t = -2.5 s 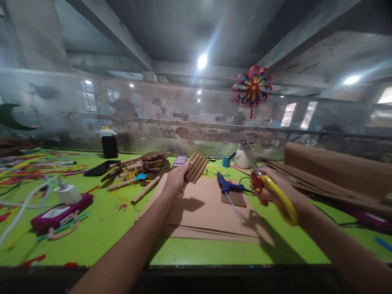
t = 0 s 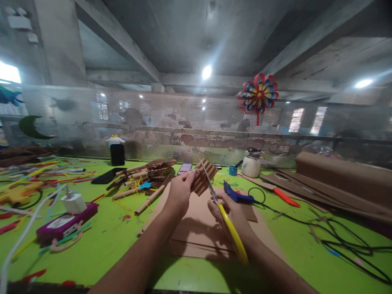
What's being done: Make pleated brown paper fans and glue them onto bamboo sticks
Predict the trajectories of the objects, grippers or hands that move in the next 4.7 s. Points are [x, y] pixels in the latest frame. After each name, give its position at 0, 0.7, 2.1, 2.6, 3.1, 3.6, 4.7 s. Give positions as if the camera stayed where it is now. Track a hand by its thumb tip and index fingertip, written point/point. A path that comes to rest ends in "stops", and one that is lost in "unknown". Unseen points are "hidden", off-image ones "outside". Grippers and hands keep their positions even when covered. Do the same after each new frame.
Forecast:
yellow-handled scissors: [223, 212] [223, 212] [224, 209] [223, 209] [223, 209] [224, 209] [276, 206]
pleated brown paper: [203, 176] [204, 177] [210, 181] [211, 179] [210, 180] [209, 180] [211, 192]
left hand: [199, 171]/[203, 171] [199, 172]/[204, 175] [205, 177]/[208, 188] [204, 179]/[201, 193] [203, 179]/[201, 193] [202, 179]/[200, 193] [209, 186]/[209, 191]
right hand: [208, 206]/[211, 203] [210, 204]/[213, 203] [213, 200]/[213, 198] [212, 201]/[212, 199] [213, 201]/[213, 199] [213, 202]/[213, 200] [276, 204]/[273, 195]

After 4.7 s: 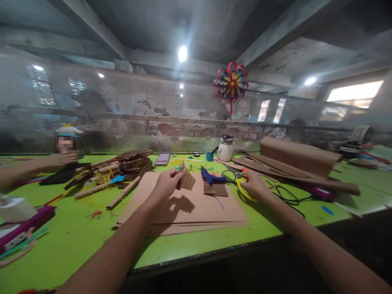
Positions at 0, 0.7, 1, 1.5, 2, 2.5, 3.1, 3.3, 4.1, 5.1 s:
yellow-handled scissors: [241, 184] [244, 183] [250, 184] stops
pleated brown paper: [186, 179] [186, 183] [189, 184] [193, 183] [193, 180] [194, 186] [195, 185] [195, 185] [189, 186] [195, 186]
left hand: [185, 174]/[184, 178] [188, 178]/[187, 182] [192, 179]/[189, 184] [191, 179]/[192, 183] [192, 180]/[192, 182] [195, 181]/[190, 184] [195, 181]/[190, 185] [195, 180]/[191, 183] [190, 179]/[189, 182] [193, 184]/[193, 192]
right hand: [242, 182]/[240, 175] [244, 178]/[245, 174] [209, 172]/[209, 177] [196, 183]/[195, 187] [197, 182]/[194, 185] [200, 177]/[199, 178] [201, 176]/[199, 178] [201, 177]/[203, 180] [196, 184]/[192, 181] [202, 172]/[202, 171]

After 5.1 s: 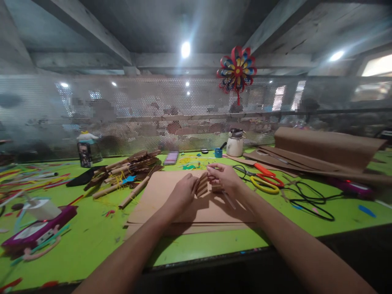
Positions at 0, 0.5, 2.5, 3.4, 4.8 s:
pleated brown paper: [201, 185] [200, 185] [199, 181] [196, 184] [204, 176]
left hand: [198, 182]/[199, 191] [202, 185]/[205, 180] [206, 194]/[209, 186] [203, 184]/[207, 180] [206, 184]/[209, 185]
right hand: [207, 170]/[207, 168] [203, 181]/[201, 169] [200, 180]/[202, 185] [198, 186]/[200, 186] [199, 180]/[201, 179]

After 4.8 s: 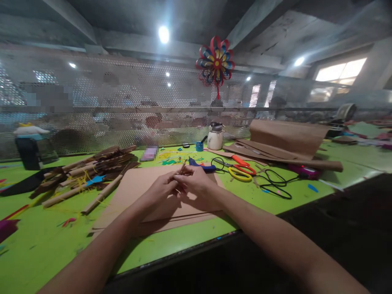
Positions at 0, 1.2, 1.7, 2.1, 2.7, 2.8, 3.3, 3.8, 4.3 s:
left hand: [184, 180]/[187, 181] [181, 177]/[182, 185] [179, 180]/[179, 185] [177, 178]/[178, 187] [177, 176]/[179, 185] [177, 176]/[177, 184] [179, 177]/[181, 184] [176, 180]/[178, 186] [174, 175]/[175, 185]
right hand: [176, 176]/[178, 175] [184, 166]/[187, 171] [186, 163]/[186, 169] [185, 162]/[183, 171] [179, 172]/[180, 174] [178, 173]/[180, 174] [175, 177]/[175, 176] [175, 180]/[172, 180] [175, 183]/[170, 184]

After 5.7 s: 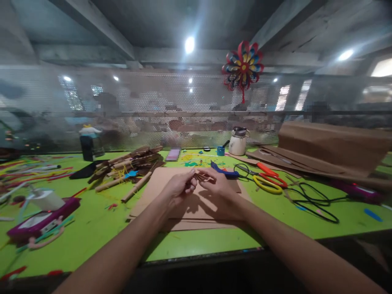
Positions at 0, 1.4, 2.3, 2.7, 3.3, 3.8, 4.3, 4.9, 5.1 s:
pleated brown paper: [203, 174] [179, 174] hidden hidden hidden hidden hidden hidden hidden
small flat brown paper piece: [234, 186] [234, 186] [234, 186] [234, 186] [234, 186] [231, 185] [200, 176] [198, 173] [201, 175]
left hand: [197, 171]/[197, 177] [144, 176]/[141, 175] [144, 186]/[140, 188] [140, 163]/[130, 171] [214, 179]/[208, 185] [210, 190]/[207, 197] [202, 164]/[210, 170] [202, 170]/[205, 166] [204, 171]/[208, 169]
right hand: [201, 182]/[196, 172] [183, 171]/[183, 175] [167, 172]/[168, 177] [220, 170]/[219, 174] [243, 163]/[245, 168] [243, 191]/[243, 194] [217, 182]/[215, 189] [217, 161]/[214, 156] [208, 168]/[208, 169]

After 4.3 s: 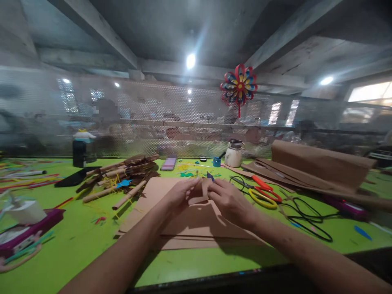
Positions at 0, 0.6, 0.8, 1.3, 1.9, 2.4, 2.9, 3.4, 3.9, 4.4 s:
small flat brown paper piece: [201, 193] [199, 189] [201, 191] [204, 198] [207, 199] [207, 197] [207, 206] [212, 207] [212, 207] [214, 204]
left hand: [199, 177]/[207, 183] [198, 183]/[202, 178] [200, 183]/[205, 182] [202, 188]/[206, 182] [200, 189]/[205, 182] [197, 181]/[204, 179] [205, 189]/[203, 201] [207, 191]/[200, 203] [210, 190]/[203, 202] [207, 192]/[200, 203]
right hand: [213, 195]/[212, 202] [214, 173]/[211, 168] [204, 180]/[205, 182] [206, 187]/[206, 185] [212, 187]/[212, 182] [213, 186]/[213, 181] [208, 191]/[206, 189] [212, 192]/[209, 187] [211, 189]/[209, 189] [210, 187]/[211, 188]

